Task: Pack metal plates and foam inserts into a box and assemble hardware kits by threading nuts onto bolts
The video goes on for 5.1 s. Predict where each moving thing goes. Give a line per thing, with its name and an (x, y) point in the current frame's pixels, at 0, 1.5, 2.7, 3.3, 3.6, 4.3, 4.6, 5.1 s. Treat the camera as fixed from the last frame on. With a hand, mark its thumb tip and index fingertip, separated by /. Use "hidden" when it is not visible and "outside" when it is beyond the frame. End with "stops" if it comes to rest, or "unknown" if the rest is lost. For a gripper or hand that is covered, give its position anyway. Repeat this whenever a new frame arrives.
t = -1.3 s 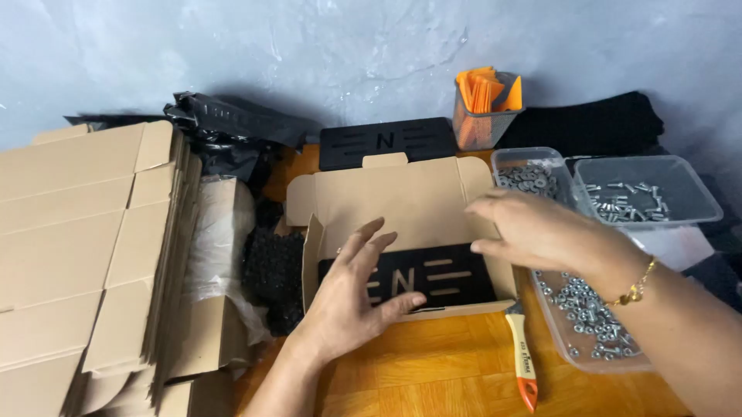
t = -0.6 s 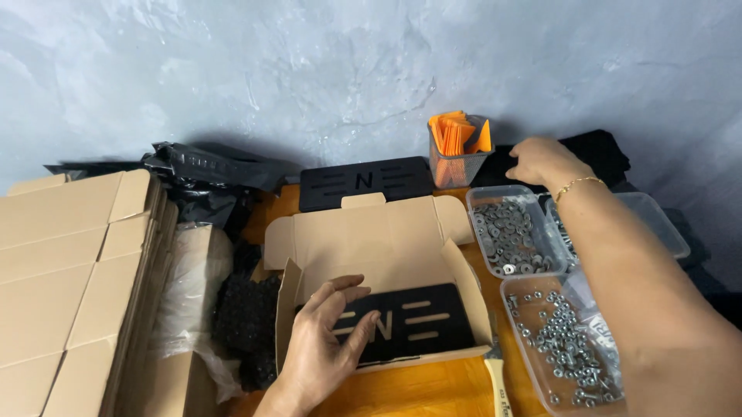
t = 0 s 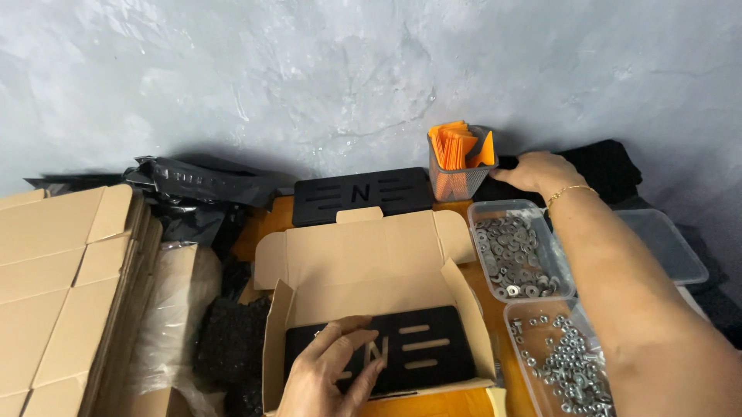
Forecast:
black foam insert: (580, 164) (579, 126) outside outside outside outside outside outside
orange-tipped paintbrush: (497, 400) (497, 400) (497, 400) outside outside outside outside outside
left hand: (380, 359)/(378, 332) (376, 365)/(373, 338) outside/(323, 416) outside outside outside outside outside
right hand: (486, 170)/(517, 171) (608, 141)/(600, 133) outside outside outside outside outside outside

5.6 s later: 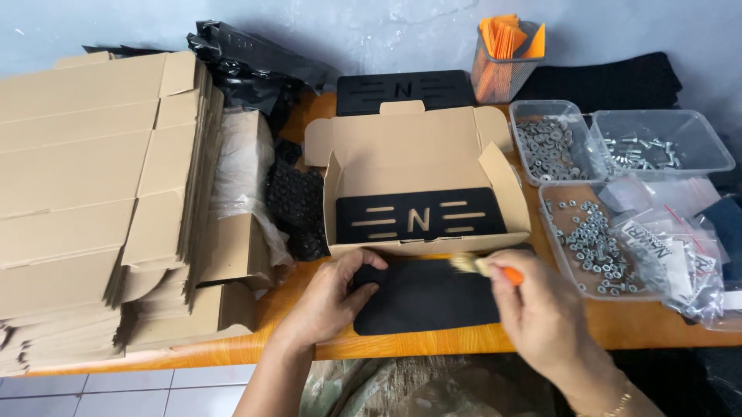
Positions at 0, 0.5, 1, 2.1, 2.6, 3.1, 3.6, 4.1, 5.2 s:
black foam insert: (441, 294) (451, 292) (447, 295) (452, 280) (453, 280) (452, 293) (445, 299) (451, 309) (450, 308)
orange-tipped paintbrush: (486, 268) (443, 323) (544, 330) (409, 323) (416, 311) (489, 318) (455, 312) (560, 329) (602, 319)
left hand: (373, 287)/(383, 270) (369, 283)/(383, 272) (374, 291)/(385, 272) (357, 282)/(386, 259) (353, 290)/(384, 255) (353, 293)/(387, 259) (369, 292)/(386, 264) stops
right hand: (497, 275)/(499, 258) (462, 347)/(453, 327) (573, 329)/(548, 318) (432, 335)/(420, 325) (440, 326)/(428, 312) (512, 318)/(497, 305) (472, 325)/(468, 308) (587, 337)/(569, 328) (618, 301)/(627, 296)

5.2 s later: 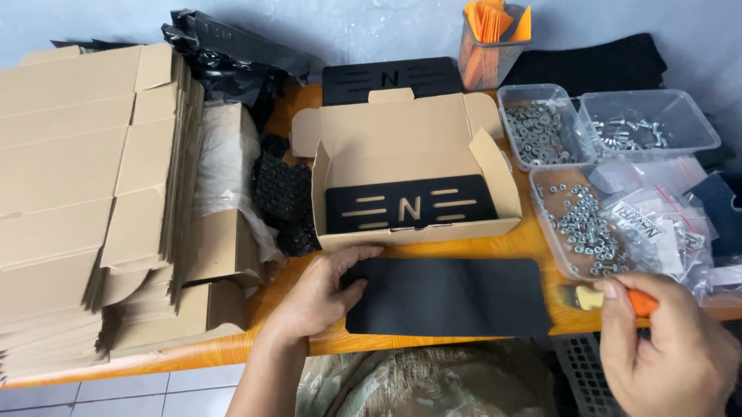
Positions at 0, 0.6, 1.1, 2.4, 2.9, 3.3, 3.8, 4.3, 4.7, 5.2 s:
black foam insert: (445, 297) (445, 293) (443, 292) (431, 306) (465, 286) (471, 310) (437, 295) (466, 296) (459, 296) (460, 301)
orange-tipped paintbrush: (598, 299) (589, 284) (518, 286) (565, 311) (671, 364) (663, 377) (538, 317) (620, 341) (531, 291) (487, 296)
left hand: (361, 284)/(381, 252) (362, 285)/(381, 252) (361, 285)/(381, 253) (345, 280)/(371, 257) (379, 310)/(368, 308) (374, 339)/(388, 333) (418, 306)/(403, 294) (422, 303)/(431, 259) (422, 304)/(418, 257) (421, 305)/(425, 263)
right hand: (613, 280)/(621, 274) (607, 271)/(616, 265) (532, 282)/(541, 266) (562, 323)/(559, 309) (675, 342)/(657, 331) (657, 337)/(640, 325) (582, 328)/(558, 317) outside/(612, 371) (547, 293)/(550, 282) (514, 321)/(504, 311)

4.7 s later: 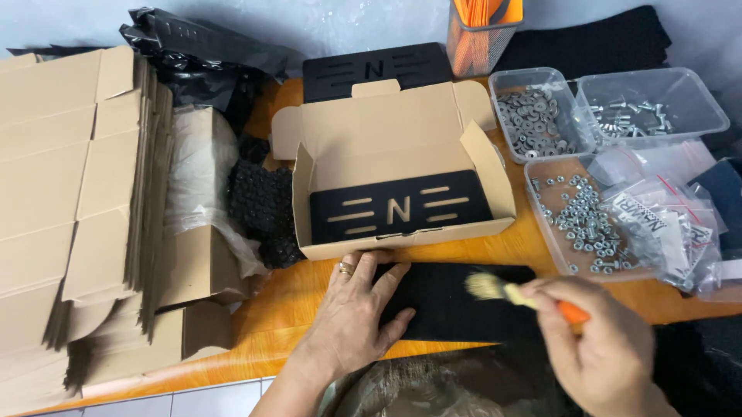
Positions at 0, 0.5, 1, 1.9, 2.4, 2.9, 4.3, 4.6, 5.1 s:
black foam insert: (450, 302) (452, 307) (457, 306) (449, 300) (444, 308) (443, 308) (454, 276) (451, 287) (458, 287)
orange-tipped paintbrush: (524, 298) (476, 308) (626, 335) (494, 343) (531, 340) (561, 318) (443, 324) (510, 307) (474, 330)
left hand: (412, 312)/(406, 263) (411, 313)/(414, 268) (412, 315)/(413, 270) (410, 313)/(408, 270) (413, 315)/(396, 254) (412, 321)/(389, 250) (401, 300)/(383, 297) (393, 312)/(401, 266) (392, 313)/(412, 265)
right hand: (541, 300)/(545, 288) (506, 334)/(495, 323) (650, 321)/(626, 318) (527, 359)/(517, 347) (588, 360)/(561, 348) (579, 293)/(574, 292) (471, 328)/(457, 319) (536, 293)/(532, 285) (513, 347)/(497, 337)

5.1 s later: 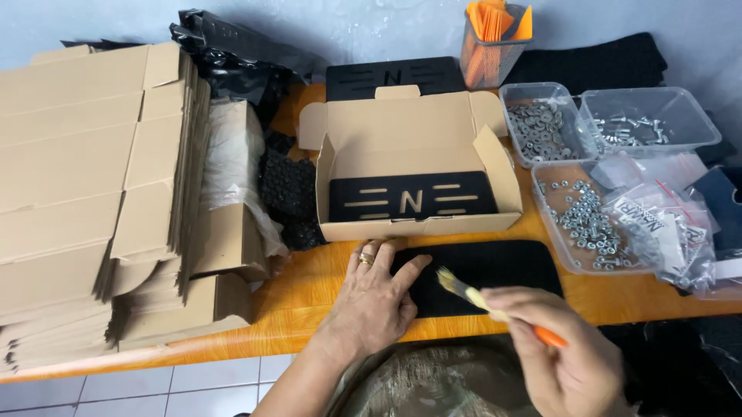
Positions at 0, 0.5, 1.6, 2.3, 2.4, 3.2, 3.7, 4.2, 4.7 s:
black foam insert: (471, 275) (470, 282) (449, 282) stops
orange-tipped paintbrush: (489, 305) (665, 342) (477, 281) (513, 292) (560, 298) (598, 319) (634, 322) (459, 321) (506, 305)
left hand: (406, 298)/(427, 252) (401, 300)/(426, 259) (382, 303)/(417, 263) (418, 297)/(411, 267) (417, 296)/(411, 267) (423, 308)/(412, 267) (396, 300)/(413, 267) (385, 288)/(412, 264) (387, 291)/(411, 264)
right hand: (526, 319)/(511, 312) (698, 328)/(667, 325) (485, 310)/(473, 297) (517, 320)/(511, 303) (560, 299)/(561, 287) (608, 317)/(591, 308) (625, 295)/(620, 285) (476, 345)/(466, 331) (525, 330)/(514, 313)

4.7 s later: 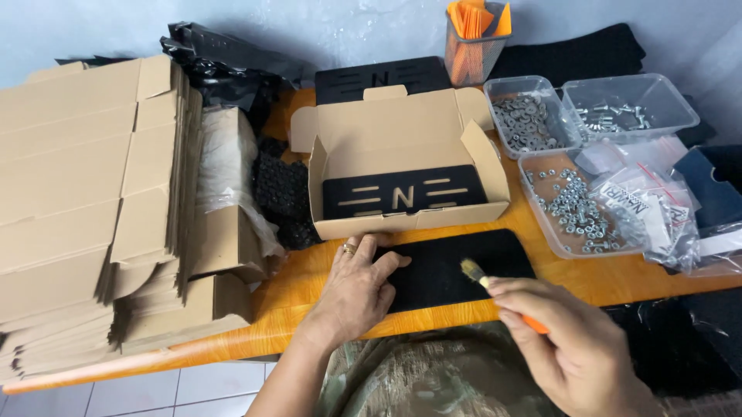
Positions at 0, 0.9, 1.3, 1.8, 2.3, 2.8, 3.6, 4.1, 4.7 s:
black foam insert: (445, 270) (447, 269) (447, 271) (444, 267) (445, 271) (445, 272) (437, 268) (426, 276) (455, 254)
orange-tipped paintbrush: (496, 290) (598, 284) (508, 291) (518, 290) (539, 308) (609, 306) (707, 241) (601, 209) (588, 203)
left hand: (383, 286)/(406, 258) (408, 289)/(407, 264) (409, 288)/(407, 263) (408, 287)/(407, 262) (406, 288)/(406, 262) (406, 290)/(405, 264) (404, 289)/(390, 250) (368, 267)/(379, 256) (355, 268)/(374, 255)
right hand: (515, 312)/(504, 297) (595, 287)/(594, 274) (533, 326)/(520, 312) (538, 325)/(527, 314) (558, 328)/(545, 314) (602, 306)/(594, 292) (717, 282)/(701, 259) (637, 227)/(631, 210) (545, 259)/(528, 248)

